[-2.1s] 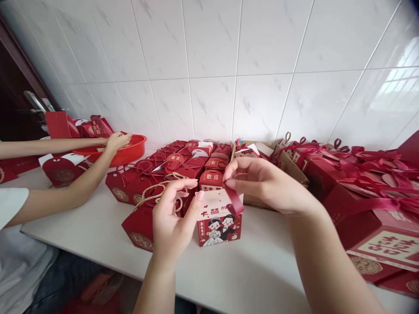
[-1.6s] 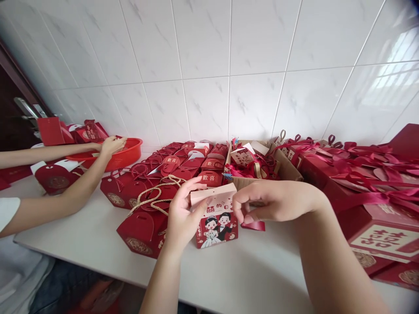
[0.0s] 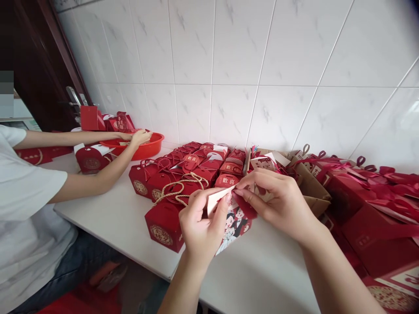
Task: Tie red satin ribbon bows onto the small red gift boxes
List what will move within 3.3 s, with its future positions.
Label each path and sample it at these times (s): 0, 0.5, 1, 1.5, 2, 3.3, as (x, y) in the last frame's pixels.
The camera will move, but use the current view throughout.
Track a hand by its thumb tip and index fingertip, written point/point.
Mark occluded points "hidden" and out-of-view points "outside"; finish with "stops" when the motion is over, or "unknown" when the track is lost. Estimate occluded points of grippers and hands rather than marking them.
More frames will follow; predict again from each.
small red gift box with bride and groom cartoon: (232, 218) (242, 213) (249, 199) (246, 256) (245, 235) (232, 229)
short red satin ribbon: (244, 204) (241, 194) (240, 184) (199, 204) (209, 214) (217, 230)
left hand: (227, 196)/(223, 190) (222, 191)/(205, 179) (232, 196)/(230, 200) (187, 194)/(146, 181) (207, 205)/(204, 187) (231, 211)/(232, 208)
right hand: (243, 191)/(240, 192) (244, 182)/(251, 186) (254, 172)/(265, 178) (238, 225)/(252, 228) (243, 217)/(252, 224) (235, 226)/(242, 231)

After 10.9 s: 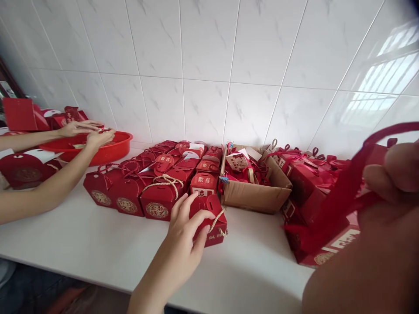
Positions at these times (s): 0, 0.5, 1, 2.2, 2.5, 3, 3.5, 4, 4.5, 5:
small red gift box with gold rope handles: (209, 222) (208, 223) (202, 221) (202, 221) (202, 221) (202, 221) (211, 226) (212, 226) (216, 234) (217, 238)
long red satin ribbon: hidden (277, 198) (227, 216) (224, 242) (234, 267) (238, 250) (260, 220) (255, 221) (254, 222) (243, 244)
left hand: (203, 225)/(212, 223) (200, 244)/(208, 250) (225, 234)/(227, 238) (223, 247)/(224, 252) (235, 254)/(242, 256) (218, 233)/(217, 247) (205, 207)/(206, 201) (205, 212)/(210, 204) (213, 213)/(217, 211) (213, 210)/(215, 217)

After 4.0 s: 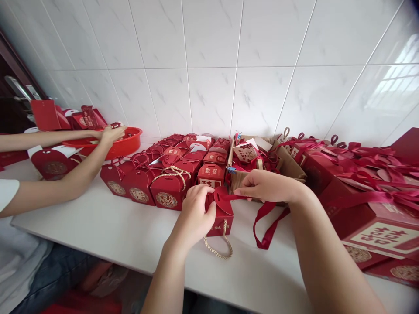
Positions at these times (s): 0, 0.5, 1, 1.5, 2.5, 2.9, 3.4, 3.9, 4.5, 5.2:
small red gift box with gold rope handles: (219, 215) (222, 223) (223, 226) (225, 227) (220, 222) (220, 226) (221, 225) (228, 229) (230, 225) (230, 225)
long red satin ribbon: (263, 211) (262, 212) (250, 233) (243, 215) (234, 209) (222, 213) (223, 212) (224, 214) (226, 212) (219, 204)
left hand: (212, 202)/(216, 194) (219, 203)/(224, 200) (218, 199)/(221, 206) (211, 189)/(212, 191) (201, 198)/(200, 196) (201, 198)/(201, 197) (201, 201)/(201, 198) (207, 204)/(205, 189) (189, 184)/(189, 192) (106, 184)/(111, 193)
right hand: (235, 193)/(253, 201) (235, 197)/(252, 203) (228, 200)/(235, 197) (226, 193)/(224, 197) (225, 189)/(232, 193) (218, 203)/(227, 202) (217, 201)/(223, 203) (216, 203)/(223, 205) (245, 196)/(238, 195) (257, 212)/(255, 204)

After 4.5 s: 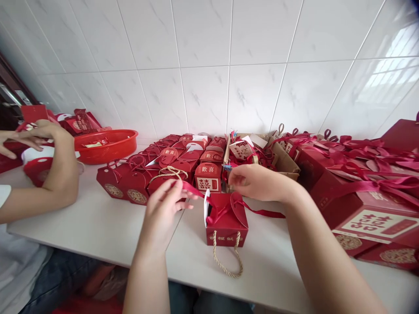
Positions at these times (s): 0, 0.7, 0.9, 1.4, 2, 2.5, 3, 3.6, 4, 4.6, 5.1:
long red satin ribbon: (223, 208) (215, 200) (218, 201) (217, 199) (218, 199) (248, 172) (276, 159) (268, 154) (269, 153) (273, 151) (273, 152)
left hand: (185, 182)/(185, 190) (102, 185)/(107, 193) (105, 183)/(108, 191) (106, 187)/(107, 191) (104, 161)/(112, 162) (210, 138)/(209, 114) (232, 127)/(234, 126) (244, 119)/(246, 111) (247, 121)/(250, 112) (248, 120)/(248, 117) (254, 118)/(245, 115)
right hand: (240, 192)/(234, 191) (253, 206)/(251, 199) (262, 201)/(263, 195) (268, 192)/(257, 185) (268, 161)/(257, 155) (259, 136)/(260, 122) (276, 128)/(283, 117) (273, 122)/(271, 124) (276, 120)/(277, 120) (282, 118)/(283, 117) (281, 118)/(280, 120)

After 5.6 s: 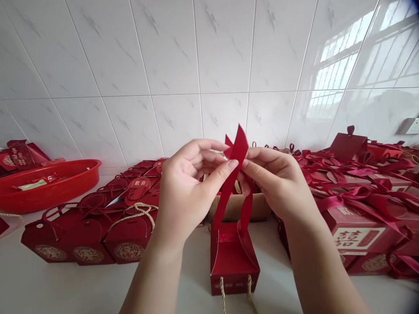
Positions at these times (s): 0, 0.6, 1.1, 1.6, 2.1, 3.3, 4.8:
small red gift box with gold rope handles: (234, 260) (234, 260) (234, 260) (234, 260) (234, 260) (234, 260) (235, 270)
long red satin ribbon: (234, 170) (234, 170) (235, 172) (224, 189) (231, 185) (240, 247) (242, 267)
left hand: (237, 161)/(230, 151) (234, 162)/(226, 166) (238, 173)/(242, 183) (217, 171)/(220, 181) unknown
right hand: (242, 161)/(233, 163) (238, 160)/(235, 167) (240, 163)/(241, 174) (239, 191)/(234, 198) (237, 173)/(228, 175) (342, 273)/(334, 277) (263, 278)/(273, 289)

